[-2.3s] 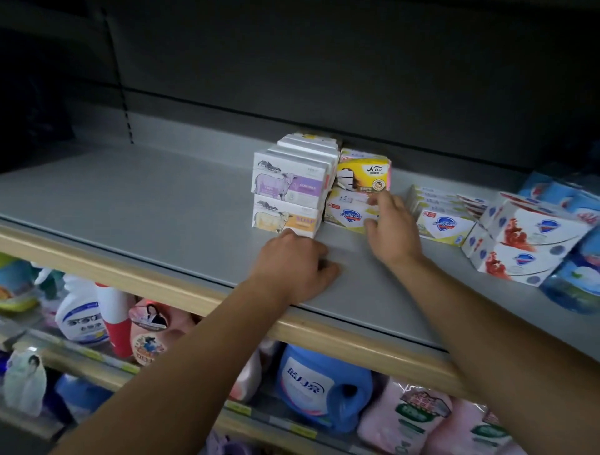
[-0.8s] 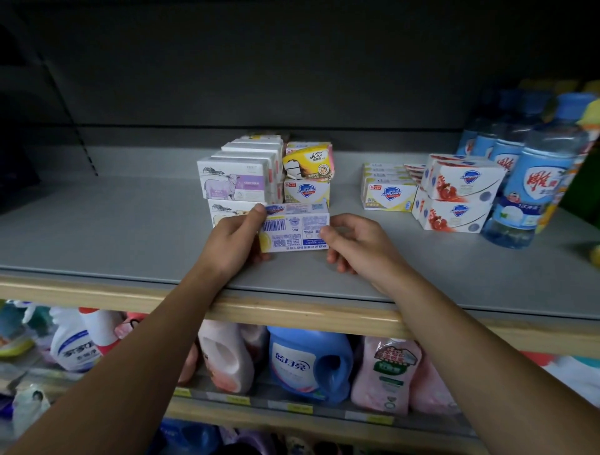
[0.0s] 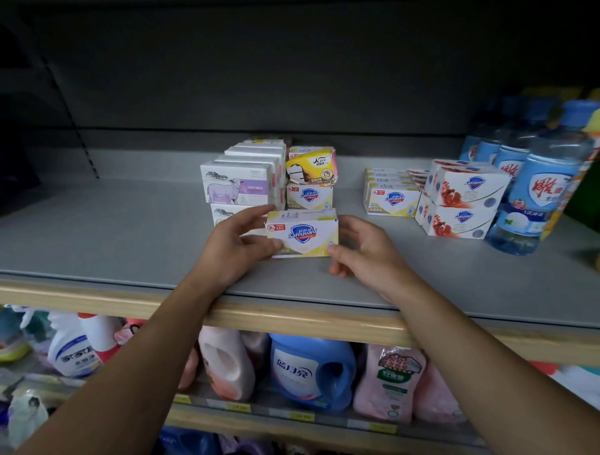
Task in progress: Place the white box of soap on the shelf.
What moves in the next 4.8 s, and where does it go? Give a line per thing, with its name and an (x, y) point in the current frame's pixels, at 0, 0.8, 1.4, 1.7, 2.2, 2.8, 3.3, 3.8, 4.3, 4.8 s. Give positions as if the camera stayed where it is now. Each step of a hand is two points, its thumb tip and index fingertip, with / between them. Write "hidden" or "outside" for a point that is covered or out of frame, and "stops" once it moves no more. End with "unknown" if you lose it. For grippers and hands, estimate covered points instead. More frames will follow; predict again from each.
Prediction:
white and yellow Safeguard soap box: (302, 234) (306, 239) (309, 245) (310, 246) (379, 231) (401, 206) stops
left hand: (279, 246)/(278, 209) (281, 258)/(284, 230) (285, 241)/(283, 225) (285, 241)/(283, 217) (355, 231)/(361, 213) (385, 201)/(387, 190) (387, 204)/(389, 188) (344, 248)/(337, 226) (284, 254)/(274, 248) (282, 256)/(275, 248)
right hand: (329, 246)/(323, 222) (325, 258)/(324, 227) (326, 240)/(328, 231) (358, 246)/(368, 227) (440, 257)/(448, 253) (442, 256)/(447, 244) (440, 257)/(445, 244) (444, 258)/(449, 249) (341, 205)/(346, 187) (322, 172)/(330, 147)

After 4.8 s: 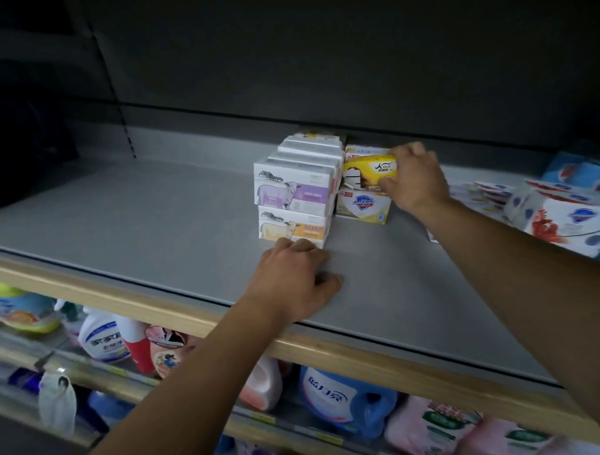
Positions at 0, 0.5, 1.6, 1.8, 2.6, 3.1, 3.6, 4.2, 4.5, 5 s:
yellow and pink soap packet: (371, 173) (407, 220) (444, 294) (517, 307) outside outside outside stops
white and yellow Safeguard soap box: (363, 205) (363, 205) (363, 205) (363, 205) (363, 205) (363, 205) (363, 205) (361, 205) (367, 215) (431, 286)
left hand: (337, 278)/(325, 262) (347, 275)/(335, 237) (445, 297)/(439, 276) (546, 328)/(550, 279) outside/(549, 312) (559, 335)/(549, 311) (334, 280)/(322, 258) (323, 277)/(300, 272) (319, 277)/(300, 270) (425, 316)/(427, 252)
right hand: (381, 179)/(394, 150) (424, 220)/(426, 214) (507, 299)/(449, 295) (546, 335)/(531, 294) outside outside (426, 251)/(433, 220) (367, 221)/(371, 191) (382, 222)/(381, 197) (451, 269)/(442, 260)

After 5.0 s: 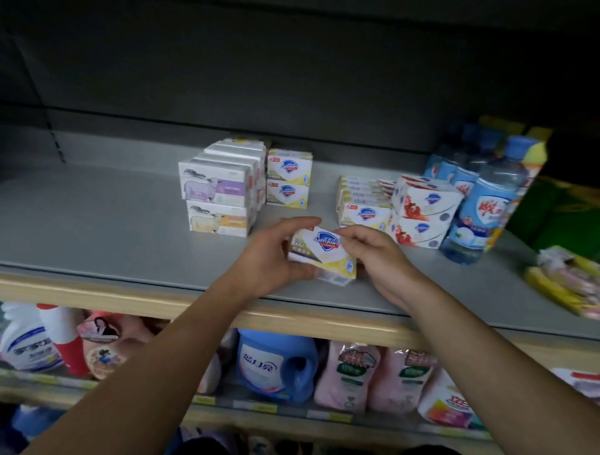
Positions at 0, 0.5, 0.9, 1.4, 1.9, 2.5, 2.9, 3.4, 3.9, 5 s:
white and yellow Safeguard soap box: (323, 254) (345, 249) (340, 250) (338, 245) (345, 249) (338, 260) (345, 262) (377, 234) (375, 225) (375, 224)
left hand: (317, 276)/(318, 228) (318, 222)/(321, 255) (316, 244)/(314, 217) (312, 244)/(314, 228) (319, 246)/(322, 233) (321, 248)/(319, 228) (330, 263)/(336, 238) (364, 232)/(371, 214) (367, 229)/(368, 207) (322, 242)/(318, 227)
right hand: (338, 241)/(329, 233) (379, 228)/(354, 238) (362, 248)/(355, 237) (359, 256)/(359, 235) (360, 260)/(367, 243) (355, 250)/(357, 245) (421, 274)/(429, 261) (420, 276)/(426, 267) (423, 276)/(426, 266) (389, 260)/(398, 242)

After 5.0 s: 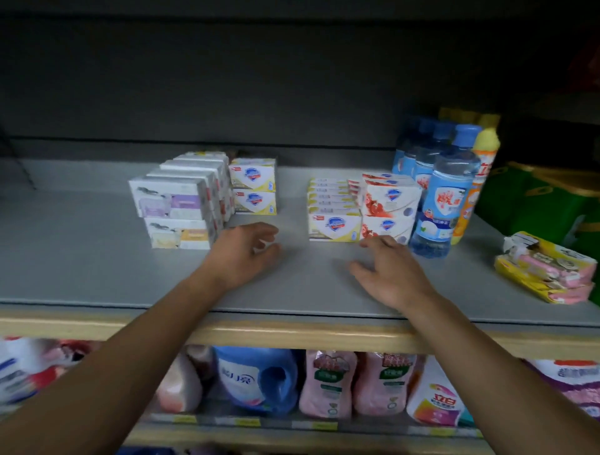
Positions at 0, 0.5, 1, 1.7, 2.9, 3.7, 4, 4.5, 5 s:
white and yellow Safeguard soap box: (252, 175) (252, 175) (252, 175) (255, 231) (300, 266) (298, 254) (302, 255) (296, 257) (309, 268)
left hand: (278, 248)/(275, 233) (195, 261)/(187, 264) (197, 265)/(189, 258) (234, 249)/(228, 220) (280, 242)/(263, 269) (273, 254)/(276, 239) (271, 247)/(279, 238) (281, 268)/(278, 234) (290, 265)/(283, 246)
right hand: (349, 260)/(359, 241) (253, 199)/(262, 173) (259, 186)/(266, 159) (265, 247)/(268, 205) (331, 232)/(316, 268) (318, 267)/(328, 237) (323, 260)/(326, 246) (315, 270)/(316, 239) (327, 260)/(334, 234)

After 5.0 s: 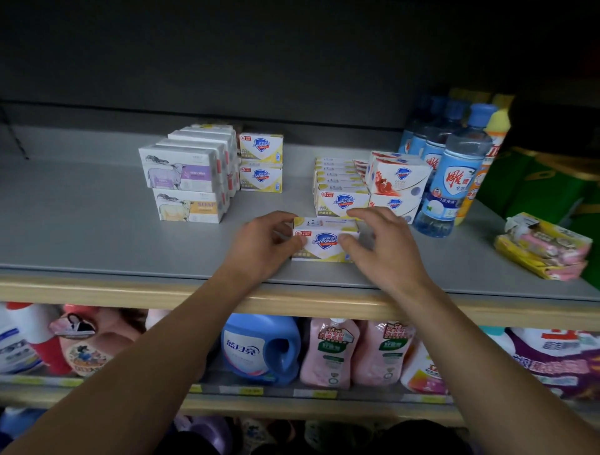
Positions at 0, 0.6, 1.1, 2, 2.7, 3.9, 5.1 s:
white and yellow Safeguard soap box: (325, 240) (339, 147) (331, 141) stops
white and yellow Safeguard soap box: (261, 146) (261, 146) (261, 146) (259, 144) (294, 164) (297, 162) (296, 160)
left hand: (304, 238)/(297, 220) (289, 202)/(283, 197) (296, 212)/(289, 201) (289, 200)/(285, 193) (284, 177)/(274, 162) (273, 160)/(281, 157) (268, 155)/(281, 157)
right hand: (341, 234)/(348, 209) (346, 154)/(345, 130) (338, 145)/(344, 128) (266, 148)/(273, 132) (309, 163)/(309, 146) (321, 153)/(314, 146) (313, 181)/(313, 138)

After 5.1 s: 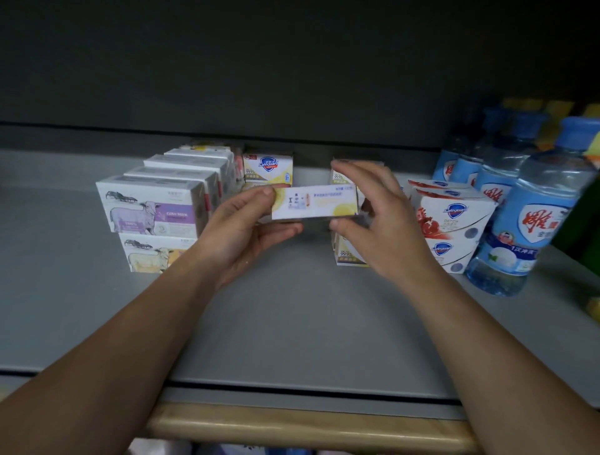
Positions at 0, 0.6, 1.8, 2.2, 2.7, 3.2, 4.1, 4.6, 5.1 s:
white and yellow Safeguard soap box: (314, 202) (318, 212) (352, 174) (358, 172) stops
white and yellow Safeguard soap box: (243, 194) (243, 194) (243, 194) (249, 200) (246, 177) (297, 207) (314, 212) (309, 198) (302, 202)
left hand: (273, 190)/(291, 190) (288, 202)/(296, 205) (305, 253)/(295, 243) (287, 233)/(285, 232) (269, 212)/(257, 192) (292, 217)/(284, 198) (283, 186)/(282, 219) (283, 209)/(280, 176) (278, 205)/(284, 192)
right hand: (334, 223)/(334, 165) (322, 224)/(319, 188) (362, 175)/(360, 157) (279, 206)/(283, 187) (292, 189)/(293, 166) (323, 212)/(333, 174) (360, 173)/(338, 224) (341, 204)/(346, 170) (332, 218)/(333, 188)

